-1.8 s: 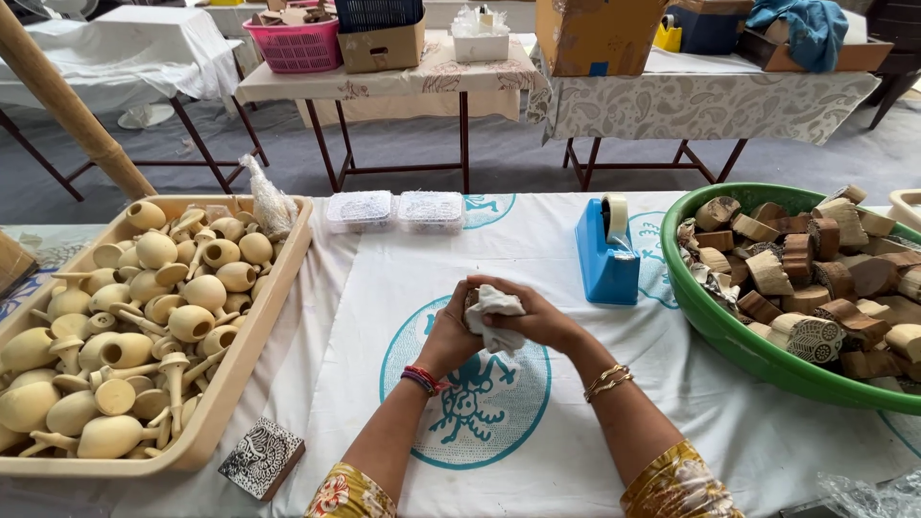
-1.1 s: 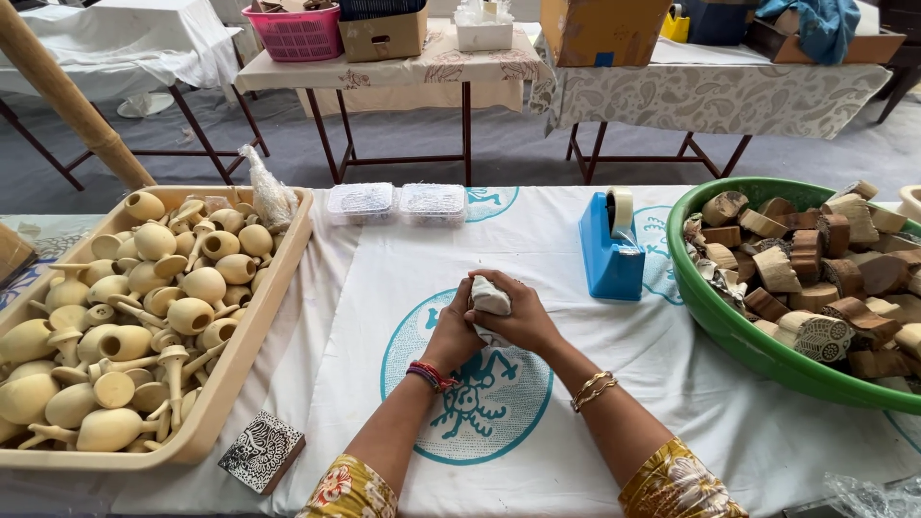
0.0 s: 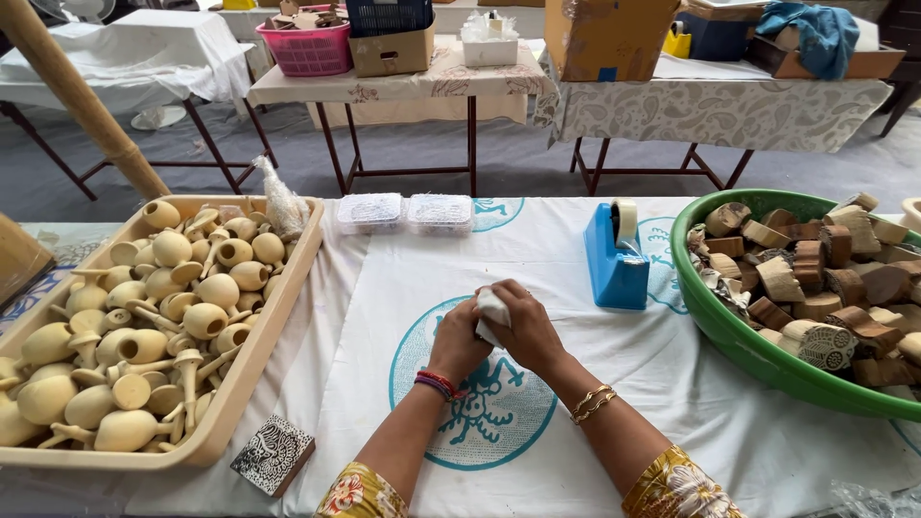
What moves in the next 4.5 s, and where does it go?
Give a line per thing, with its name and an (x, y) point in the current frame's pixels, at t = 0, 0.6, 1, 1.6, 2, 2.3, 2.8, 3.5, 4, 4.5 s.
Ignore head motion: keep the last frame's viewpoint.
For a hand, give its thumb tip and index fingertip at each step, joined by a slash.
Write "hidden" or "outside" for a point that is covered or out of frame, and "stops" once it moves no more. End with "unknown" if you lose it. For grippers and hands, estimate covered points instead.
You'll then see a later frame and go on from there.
round carved wooden printing block: hidden hidden (496, 313) (496, 316) (501, 315) (492, 320) (487, 320) (489, 304) (489, 304) (473, 306)
small white wiping cloth: (491, 312) (486, 312) (519, 304) (519, 301) (520, 308) (504, 308) (494, 297) (513, 310) (512, 297) (512, 309)
left hand: (495, 330)/(489, 310) (488, 316)/(481, 297) (514, 325)/(507, 291) (516, 325)/(497, 301) (514, 326)/(505, 302) (505, 326)/(501, 308) (504, 324)/(498, 311) (502, 317)/(493, 290) (505, 316)/(493, 291) (474, 314)/(475, 291)
right hand: (480, 315)/(484, 292) (472, 313)/(479, 286) (512, 288)/(503, 283) (517, 282)/(501, 289) (519, 277)/(506, 294) (493, 299)/(503, 292) (491, 303)/(496, 280) (509, 290)/(493, 299) (505, 283)/(500, 286) (493, 329)/(524, 288)

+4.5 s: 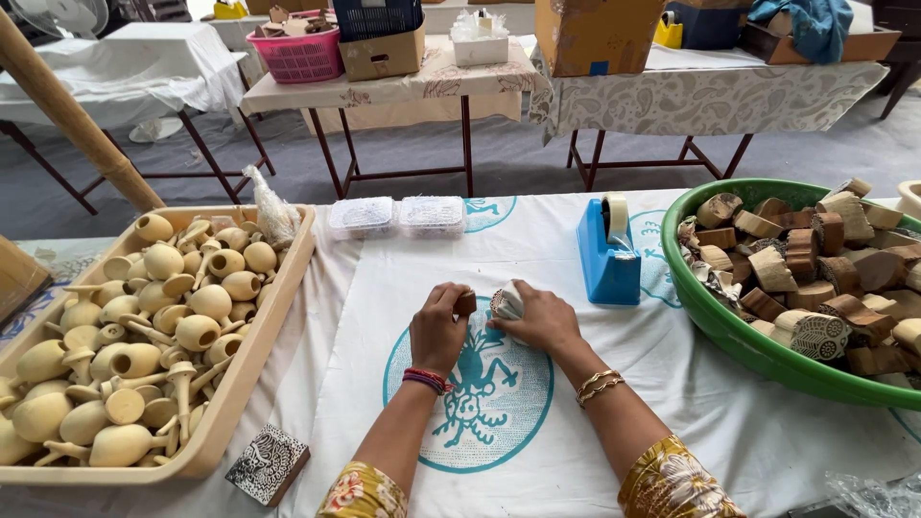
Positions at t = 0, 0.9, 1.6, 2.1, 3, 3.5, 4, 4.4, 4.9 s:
round carved wooden printing block: (465, 304) (457, 308) (467, 320) (461, 317) (453, 308) (468, 315) (471, 323) (451, 308) (454, 310)
small white wiping cloth: (505, 305) (494, 291) (472, 297) (463, 304) (471, 308) (485, 295) (480, 301) (459, 321) (475, 300)
left hand: (466, 311)/(466, 289) (434, 282)/(465, 286) (446, 288)/(478, 296) (439, 290)/(469, 295) (426, 282)/(459, 288) (445, 287)/(476, 293) (456, 291)/(480, 308) (423, 286)/(454, 289) (430, 285)/(460, 289)
right hand: (487, 326)/(517, 283) (474, 307)/(502, 263) (470, 307)/(471, 293) (462, 319)/(459, 301) (462, 317)/(463, 302) (480, 305)/(476, 291) (477, 306)/(475, 295) (457, 328)/(455, 317) (472, 307)/(470, 297)

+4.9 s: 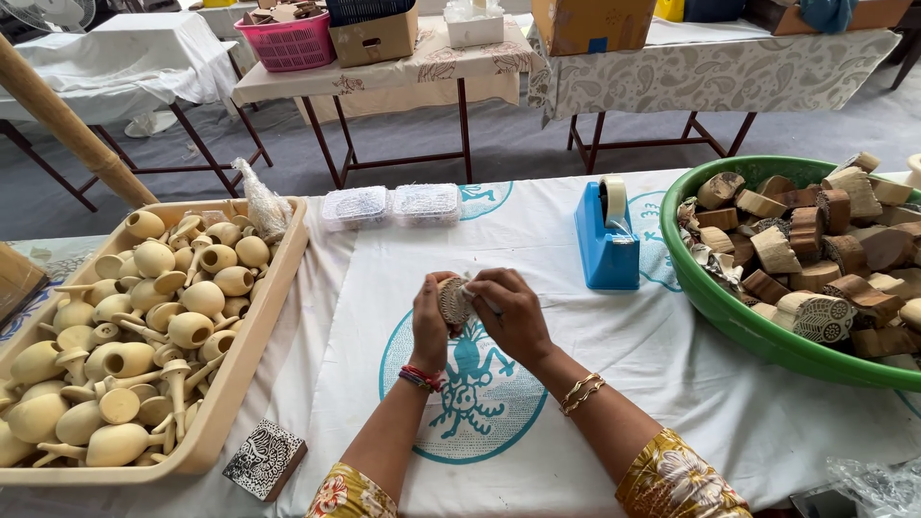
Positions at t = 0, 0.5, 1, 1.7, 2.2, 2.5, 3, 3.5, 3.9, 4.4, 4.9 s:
round carved wooden printing block: (453, 301) (469, 310) (456, 309) (456, 306) (453, 300) (465, 308) (464, 308) (456, 298) (462, 306) (468, 311) (455, 299)
small white wiping cloth: (473, 291) (472, 288) (455, 305) (456, 299) (448, 316) (471, 291) (463, 297) (448, 312) (476, 291) (475, 291) (450, 313)
left hand: (427, 277)/(458, 280) (449, 286)/(479, 290) (430, 287)/(466, 289) (434, 286)/(466, 288) (423, 282)/(455, 282) (441, 282)/(475, 289) (447, 287)/(473, 304) (427, 282)/(460, 282) (435, 285)/(467, 286) (448, 287)/(480, 290) (431, 286)/(463, 286)
right hand: (470, 298)/(468, 288) (475, 295)/(469, 286) (458, 311)/(452, 302) (458, 309)/(455, 301) (450, 325)/(447, 317) (473, 297)/(470, 287) (465, 304)/(462, 297) (450, 324)/(448, 315) (476, 297)/(474, 287) (472, 294)/(470, 286) (452, 321)/(448, 313)

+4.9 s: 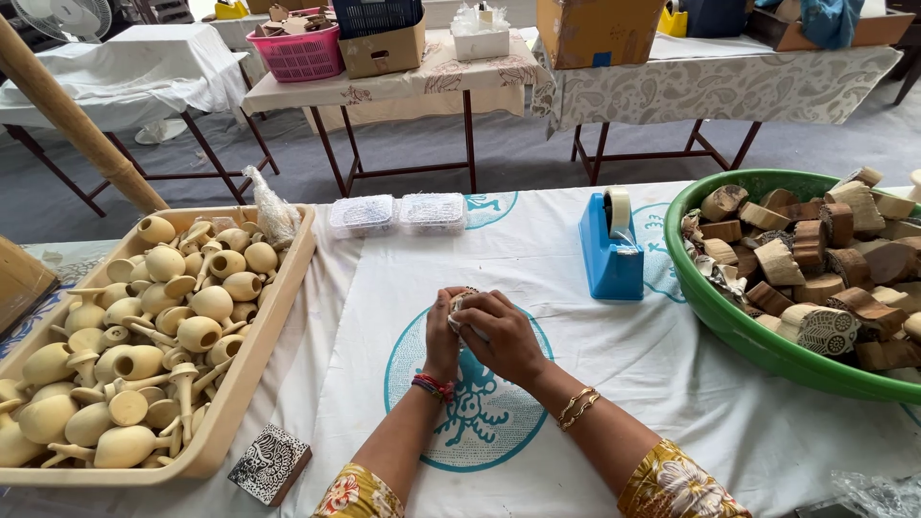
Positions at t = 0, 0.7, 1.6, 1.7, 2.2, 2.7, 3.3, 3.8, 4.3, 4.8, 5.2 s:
round carved wooden printing block: (460, 305) (454, 301) (454, 299) (452, 299) (453, 300) (468, 303) (461, 297) (467, 302) (469, 303) (482, 298) (485, 299)
small white wiping cloth: (456, 318) (486, 300) (487, 308) (484, 309) (484, 311) (502, 302) (487, 299) (500, 310) (503, 315) (511, 311) (508, 304)
left hand: (437, 292)/(468, 292) (448, 286)/(455, 282) (448, 289)/(458, 290) (445, 287)/(455, 288) (446, 289)/(455, 288) (464, 298)/(472, 288) (447, 287)/(461, 285) (469, 297)/(468, 288) (489, 316)/(468, 284) (500, 319)/(482, 279) (502, 317)/(486, 278)
right hand: (458, 326)/(454, 318) (477, 301)/(474, 294) (473, 308)/(473, 300) (471, 313)/(469, 304) (472, 313)/(471, 305) (488, 295)/(486, 290) (481, 302)/(478, 293) (486, 297)/(484, 289) (491, 295)/(488, 287) (504, 284)/(500, 277) (497, 287)/(493, 280)

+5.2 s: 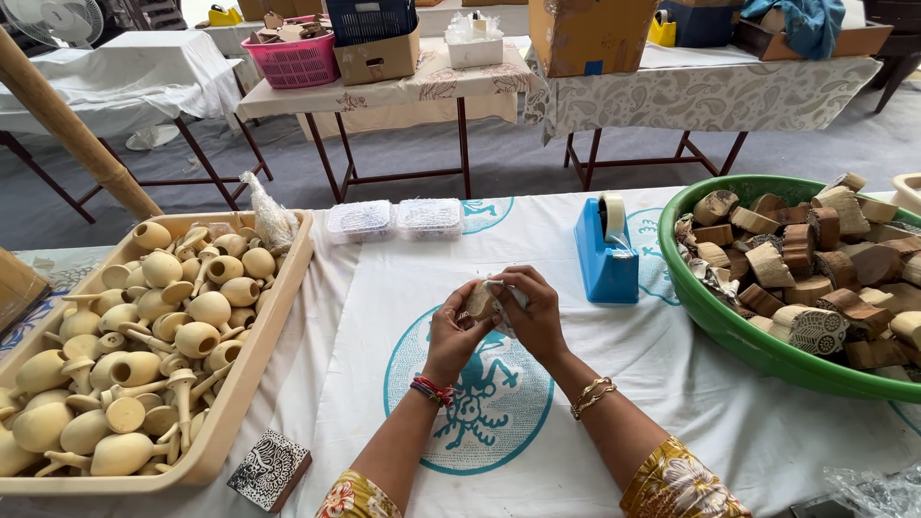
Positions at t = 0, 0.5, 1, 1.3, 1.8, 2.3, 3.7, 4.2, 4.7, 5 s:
small white wiping cloth: (505, 305) (496, 297) (480, 288) (507, 305) (510, 311) (503, 314) (518, 322) (502, 326) stops
right hand: (494, 288)/(490, 282) (489, 294)/(486, 286) (482, 304)/(477, 292) (493, 285)/(490, 277) (500, 280)/(493, 280) (486, 291)/(480, 283) (495, 284)/(484, 283) (479, 294)/(469, 282) (488, 289)/(478, 273) (490, 289)/(480, 284)

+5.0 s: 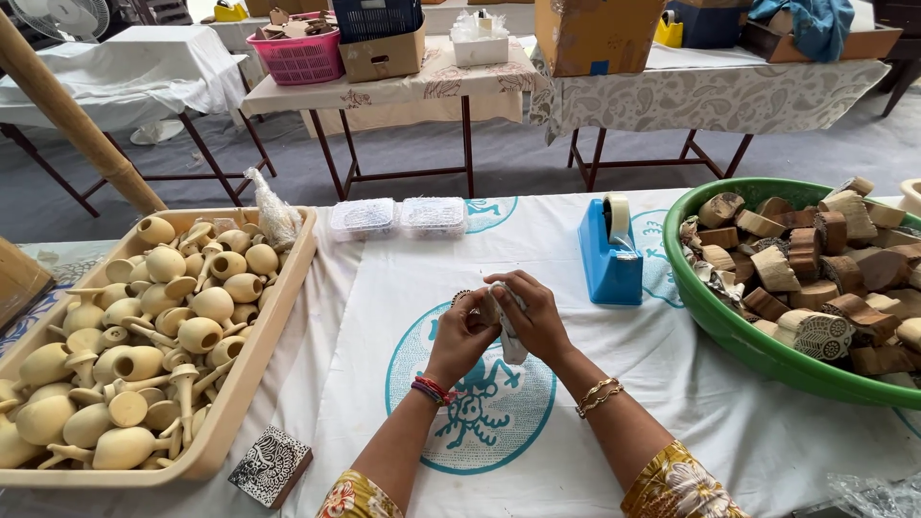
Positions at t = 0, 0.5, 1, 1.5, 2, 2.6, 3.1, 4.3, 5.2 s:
round carved wooden printing block: (489, 308) (478, 306) (479, 305) (482, 306) (462, 293) (472, 308) (477, 312) (483, 307) (478, 313)
small white wiping cloth: (511, 328) (497, 331) (497, 332) (507, 335) (517, 319) (492, 291) (496, 298) (498, 303) (488, 291)
left hand: (502, 322)/(496, 289) (492, 320)/(487, 288) (492, 322)/(487, 291) (492, 319)/(491, 297) (478, 302)/(458, 284) (490, 313)/(476, 292) (498, 315)/(484, 295) stops
right hand: (495, 290)/(485, 284) (483, 300)/(472, 283) (485, 292)/(481, 274) (496, 288)/(488, 279) (511, 342)/(501, 296) (479, 303)/(483, 280) (481, 298)/(485, 295) (497, 279)/(489, 294) (482, 292)/(484, 278)

